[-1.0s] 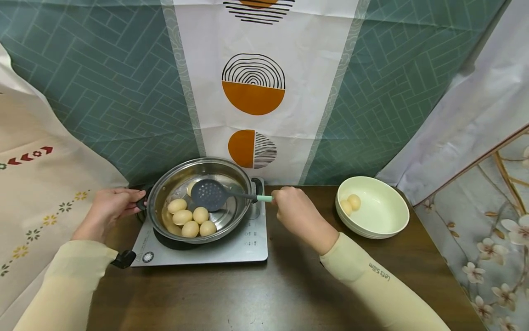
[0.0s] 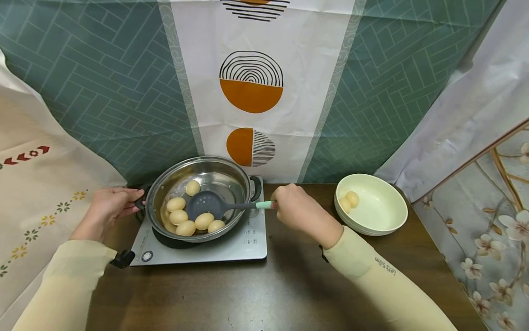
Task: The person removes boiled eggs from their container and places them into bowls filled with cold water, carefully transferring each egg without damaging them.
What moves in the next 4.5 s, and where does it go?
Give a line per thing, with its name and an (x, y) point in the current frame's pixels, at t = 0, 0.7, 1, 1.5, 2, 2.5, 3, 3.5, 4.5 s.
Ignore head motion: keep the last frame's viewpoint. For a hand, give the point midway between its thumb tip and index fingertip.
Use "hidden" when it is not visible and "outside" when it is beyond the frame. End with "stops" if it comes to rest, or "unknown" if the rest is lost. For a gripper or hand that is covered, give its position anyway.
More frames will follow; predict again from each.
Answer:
gray slotted spoon with mint handle: (230, 206) (228, 204) (230, 198) (234, 194) (242, 191) (249, 188) (275, 177) (295, 175) (346, 183)
pale brown egg: (204, 221) (197, 211) (199, 204) (204, 199) (211, 194) (219, 190) (245, 177) (266, 172) (319, 175)
right hand: (275, 209) (273, 209) (275, 205) (279, 203) (285, 202) (294, 201) (319, 194) (341, 195) (392, 207)

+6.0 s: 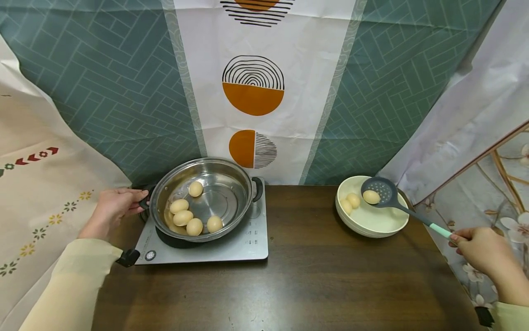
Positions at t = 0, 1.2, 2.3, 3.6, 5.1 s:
gray slotted spoon with mint handle: (403, 208) (401, 206) (406, 198) (326, 170) (240, 198)
right hand: (450, 235) (448, 231) (451, 229) (371, 195) (286, 200)

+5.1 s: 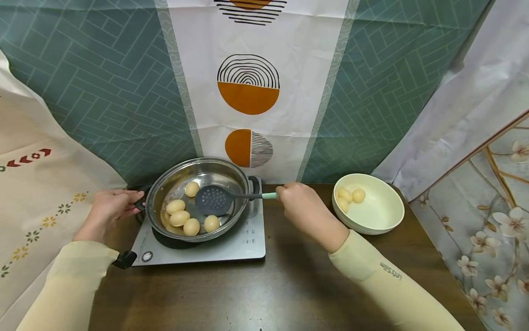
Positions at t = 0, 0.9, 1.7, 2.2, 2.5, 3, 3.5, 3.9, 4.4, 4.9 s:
gray slotted spoon with mint handle: (236, 197) (226, 214) (234, 201) (240, 197) (248, 193) (265, 185) (285, 180) (302, 181) (321, 183) (345, 183)
pale brown egg: (212, 223) (205, 229) (206, 211) (212, 205) (220, 198) (237, 188) (257, 182) (273, 179) (294, 179) (318, 176)
right hand: (282, 199) (277, 211) (282, 206) (288, 205) (295, 202) (310, 197) (332, 198) (347, 200) (367, 204) (391, 207)

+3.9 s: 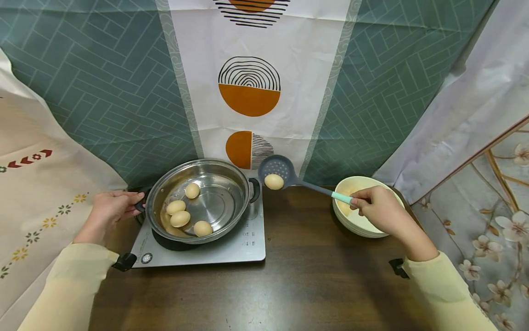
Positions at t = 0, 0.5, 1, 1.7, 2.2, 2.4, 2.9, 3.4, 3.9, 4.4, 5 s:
gray slotted spoon with mint handle: (303, 183) (322, 185) (346, 185) (379, 192) (400, 200) (403, 205) (400, 209) (399, 209) (399, 208) stops
pale brown egg: (274, 181) (294, 181) (317, 178) (349, 182) (371, 189) (373, 195) (371, 202) (370, 203) (370, 204) (370, 206) (361, 222)
right hand: (348, 203) (368, 207) (392, 210) (426, 220) (450, 231) (453, 235) (449, 238) (449, 236) stops

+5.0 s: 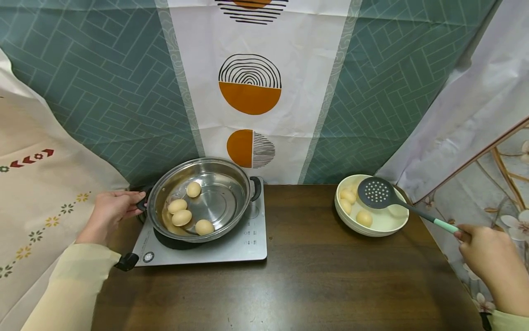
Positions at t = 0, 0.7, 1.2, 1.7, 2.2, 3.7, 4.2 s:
gray slotted spoon with mint handle: (402, 203) (383, 189) (333, 175) (272, 167) (234, 191) (221, 217) (220, 214)
pale brown egg: (204, 227) (204, 227) (204, 227) (204, 227) (204, 227) (195, 231) (190, 226)
right hand: (455, 231) (430, 214) (381, 197) (318, 183) (282, 196) (269, 215) (270, 216)

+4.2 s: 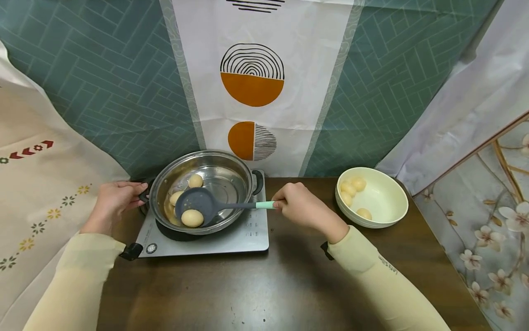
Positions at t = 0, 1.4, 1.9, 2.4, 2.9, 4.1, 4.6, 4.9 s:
gray slotted spoon with mint handle: (223, 206) (242, 187) (258, 180) (276, 176) (294, 173) (359, 182) (380, 188) (393, 192)
pale brown egg: (192, 218) (211, 190) (225, 181) (244, 174) (261, 171) (327, 170) (348, 174) (361, 178)
right hand: (273, 207) (289, 197) (304, 193) (323, 191) (340, 193) (404, 206) (426, 216) (442, 222)

